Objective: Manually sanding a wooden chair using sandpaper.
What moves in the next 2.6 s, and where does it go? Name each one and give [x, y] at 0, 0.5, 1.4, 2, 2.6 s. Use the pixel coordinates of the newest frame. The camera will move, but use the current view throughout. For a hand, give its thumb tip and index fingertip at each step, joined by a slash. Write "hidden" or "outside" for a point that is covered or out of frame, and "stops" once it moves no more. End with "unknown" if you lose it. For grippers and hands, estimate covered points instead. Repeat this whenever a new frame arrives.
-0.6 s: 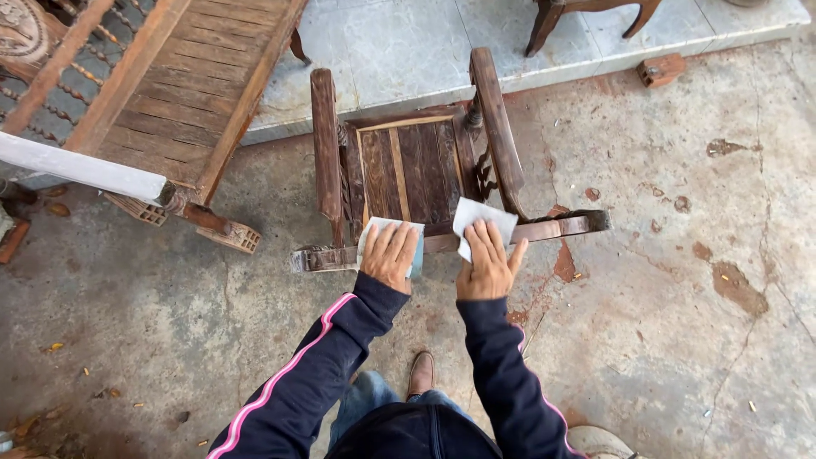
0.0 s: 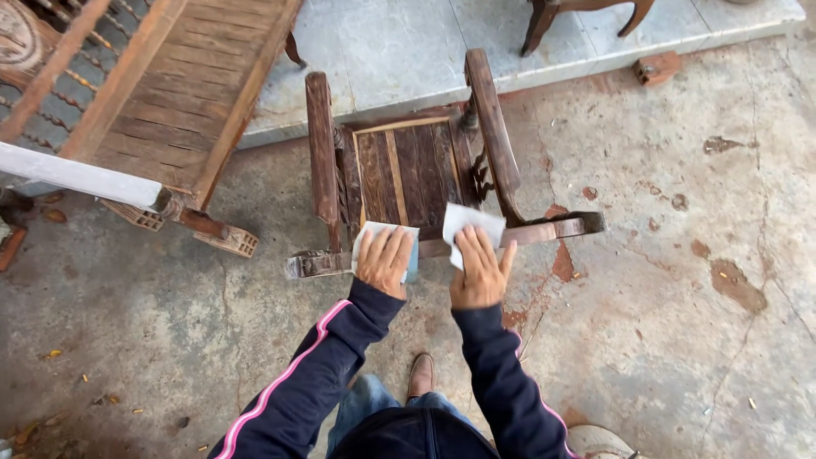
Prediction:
white sandpaper sheet: [473, 232] [470, 243] [472, 226] [492, 233] [533, 228]
right hand: [465, 265]/[460, 236] [466, 271]/[460, 242] [471, 262]/[464, 230] [489, 259]/[481, 232] [516, 252]/[514, 230]

